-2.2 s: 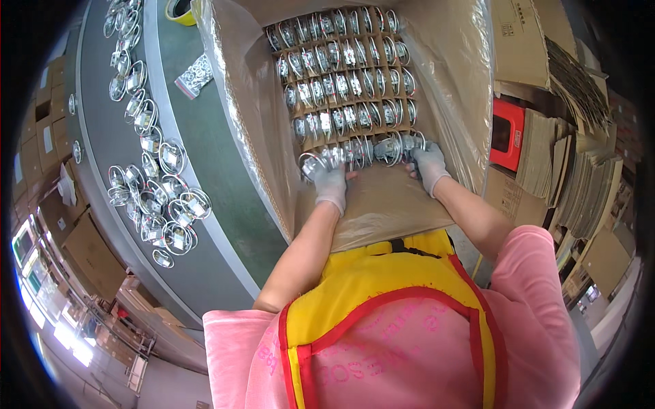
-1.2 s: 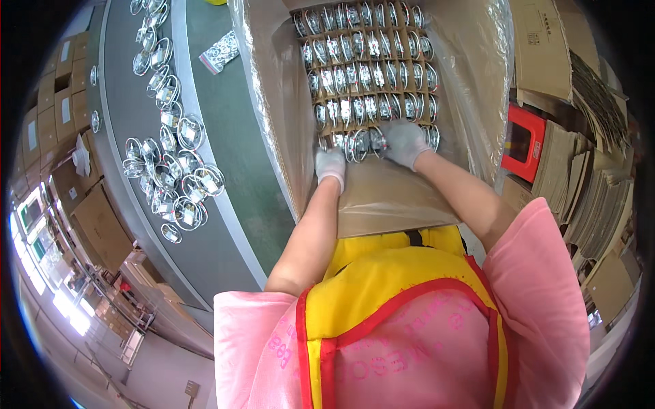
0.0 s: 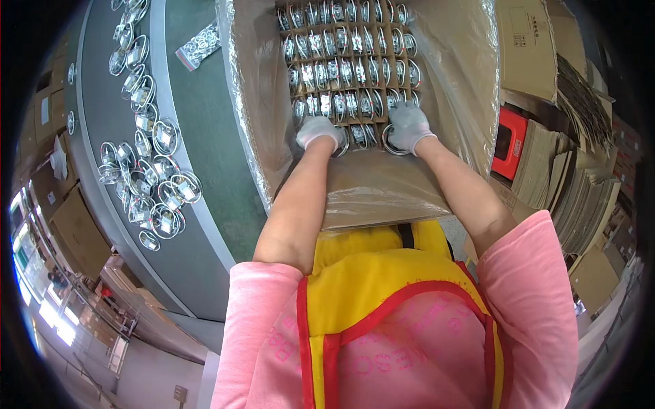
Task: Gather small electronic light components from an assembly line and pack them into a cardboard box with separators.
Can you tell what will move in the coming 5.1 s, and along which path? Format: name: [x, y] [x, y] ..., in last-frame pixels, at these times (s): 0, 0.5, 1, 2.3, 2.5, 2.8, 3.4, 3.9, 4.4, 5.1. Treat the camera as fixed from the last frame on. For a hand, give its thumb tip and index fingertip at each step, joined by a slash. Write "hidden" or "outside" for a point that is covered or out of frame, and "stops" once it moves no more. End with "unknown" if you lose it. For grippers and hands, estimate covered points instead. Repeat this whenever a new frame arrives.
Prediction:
bunch of wired light components: [336, 139] [335, 138] [334, 140] [328, 137] [331, 139] [322, 138] [323, 137] [320, 136] [324, 135] [316, 135]
bunch of wired light components: [398, 138] [397, 138] [401, 137] [399, 130] [399, 130] [399, 130] [399, 130] [399, 130] [399, 130] [385, 132]
left hand: [338, 132]/[321, 128] [337, 143]/[328, 135] [335, 146]/[332, 145] [331, 144]/[329, 133] [332, 144]/[331, 134] [317, 112]/[315, 108] [319, 131]/[317, 127] [316, 130]/[313, 126] [325, 131]/[319, 129] [366, 124]/[370, 119]
right hand: [395, 126]/[397, 119] [389, 130]/[392, 121] [391, 121]/[389, 115] [350, 148]/[351, 144] [346, 136]/[348, 137] [350, 142]/[356, 146] [349, 143]/[353, 144] [343, 139]/[344, 141] [358, 137]/[350, 135] [384, 119]/[380, 112]

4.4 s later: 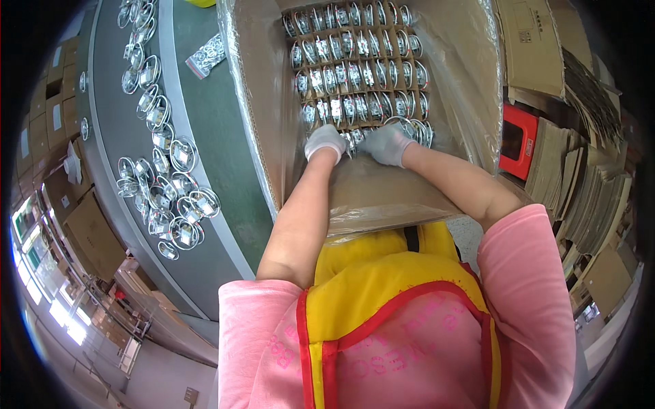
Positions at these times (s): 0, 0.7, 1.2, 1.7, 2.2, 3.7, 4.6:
bunch of wired light components: [340, 143] [321, 139] stops
bunch of wired light components: [411, 133] [399, 138] [411, 134] [406, 136] stops
left hand: [341, 139]/[335, 137] [381, 131]/[384, 126] [384, 145]/[389, 141] [364, 154]/[366, 150] [379, 151]/[380, 149] [397, 145]/[393, 142] [384, 147]/[384, 148]
right hand: [373, 144]/[365, 142] [398, 125]/[394, 119] [415, 117]/[423, 116] [403, 148]/[403, 152] [407, 127]/[418, 123] [417, 128]/[420, 128] [413, 128]/[415, 130]

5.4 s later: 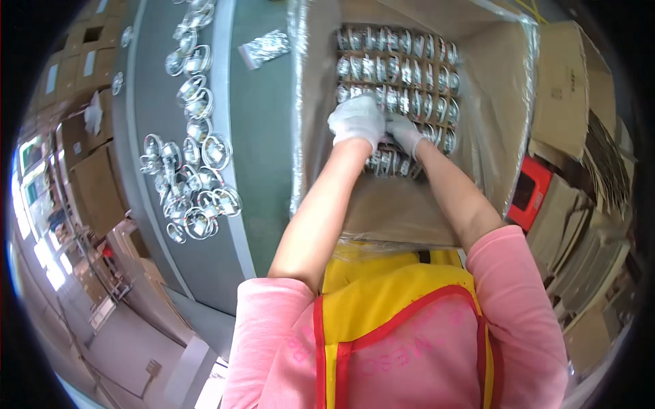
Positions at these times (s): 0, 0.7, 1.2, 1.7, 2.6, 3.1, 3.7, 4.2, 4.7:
plastic-lined cardboard box: [407, 118] [405, 92] [419, 12] [430, 11] outside stops
collapsible cardboard grid divider: hidden hidden hidden [620, 147] hidden [630, 183] hidden hidden outside
flat cardboard sheet: hidden hidden [607, 268] [607, 268] [607, 268] [607, 268] [626, 264] hidden hidden
left hand: [378, 111]/[369, 108] [320, 164]/[311, 161] [344, 64]/[338, 54] [411, 2]/outside [581, 89]/[587, 83] [628, 157]/[623, 161] [612, 98]/[604, 83] unknown
right hand: [378, 123]/[375, 122] [519, 137]/[523, 122] [557, 155]/[563, 149] [614, 143]/[615, 140] unknown

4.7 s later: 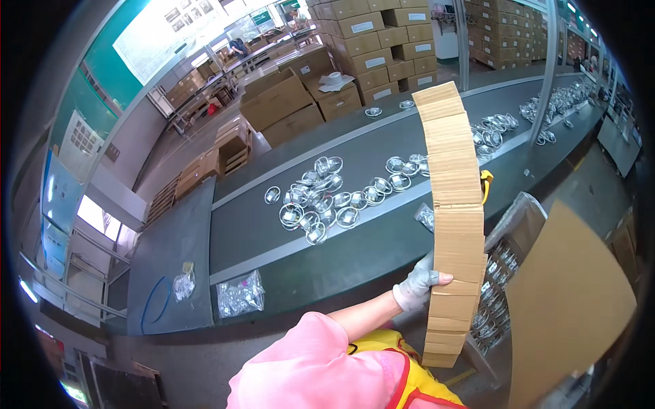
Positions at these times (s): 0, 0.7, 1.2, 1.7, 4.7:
collapsible cardboard grid divider: [456, 225] [397, 192] [394, 193] [389, 196] [367, 196]
flat cardboard sheet: [565, 302] [513, 299] [504, 277] stops
left hand: [452, 279]/[461, 245] [399, 231]/[405, 211] [399, 228]/[402, 208] [393, 229]/[396, 210] [376, 227]/[373, 210]
right hand: [574, 361]/[584, 353] [530, 329]/[534, 308] [549, 303]/[552, 281] [558, 300]/[560, 278] [530, 120]/[531, 71]

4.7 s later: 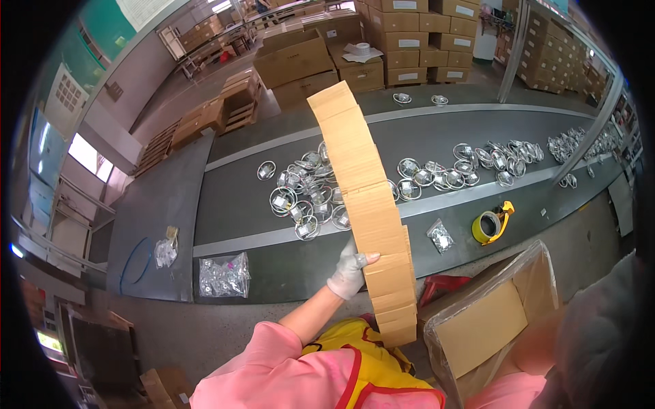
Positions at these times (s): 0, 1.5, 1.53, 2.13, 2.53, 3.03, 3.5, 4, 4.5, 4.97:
collapsible cardboard grid divider: [372, 213] [356, 193] [359, 193] [329, 183] [360, 227] [467, 285] [495, 360] [486, 360] [469, 375] [483, 340]
left hand: [375, 255]/[375, 228] [363, 216]/[362, 198] [365, 216]/[365, 198] [339, 211]/[338, 191] [350, 225]/[363, 215] [458, 275]/[471, 266] [489, 358]/[494, 347] [486, 346]/[490, 355] [480, 348]/[482, 358] [454, 317]/[456, 302]

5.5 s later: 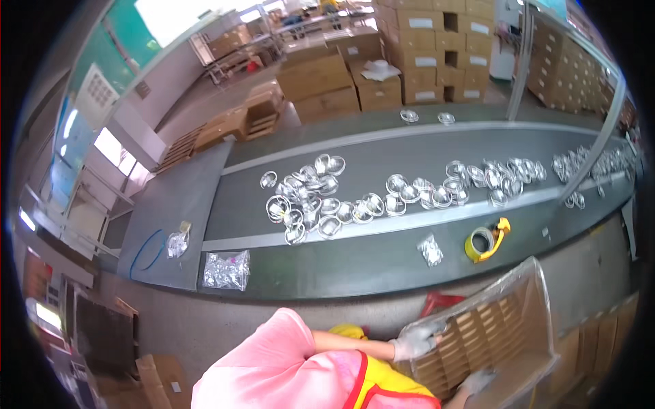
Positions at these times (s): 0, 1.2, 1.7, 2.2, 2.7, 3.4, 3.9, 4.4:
light component with coiled wire: [268, 180] [268, 180] [268, 180] [254, 183] [256, 186] [231, 194] stops
light component with coiled wire: [278, 208] [278, 208] [278, 208] [278, 208] [278, 208] [258, 211] [256, 214] [231, 214]
left hand: [435, 338]/[440, 326] [291, 247]/[296, 246] [256, 230]/[258, 224] [264, 188]/[253, 177] [264, 189]/[259, 177] [255, 212]/[253, 200] [252, 209]/[254, 207] [229, 215]/[230, 215]
right hand: [483, 369]/[494, 367] [465, 267]/[490, 263] [316, 239]/[314, 222] [297, 246]/[305, 216] [290, 222]/[298, 195] [293, 229]/[291, 212] [299, 224]/[295, 208] [291, 229]/[294, 215]

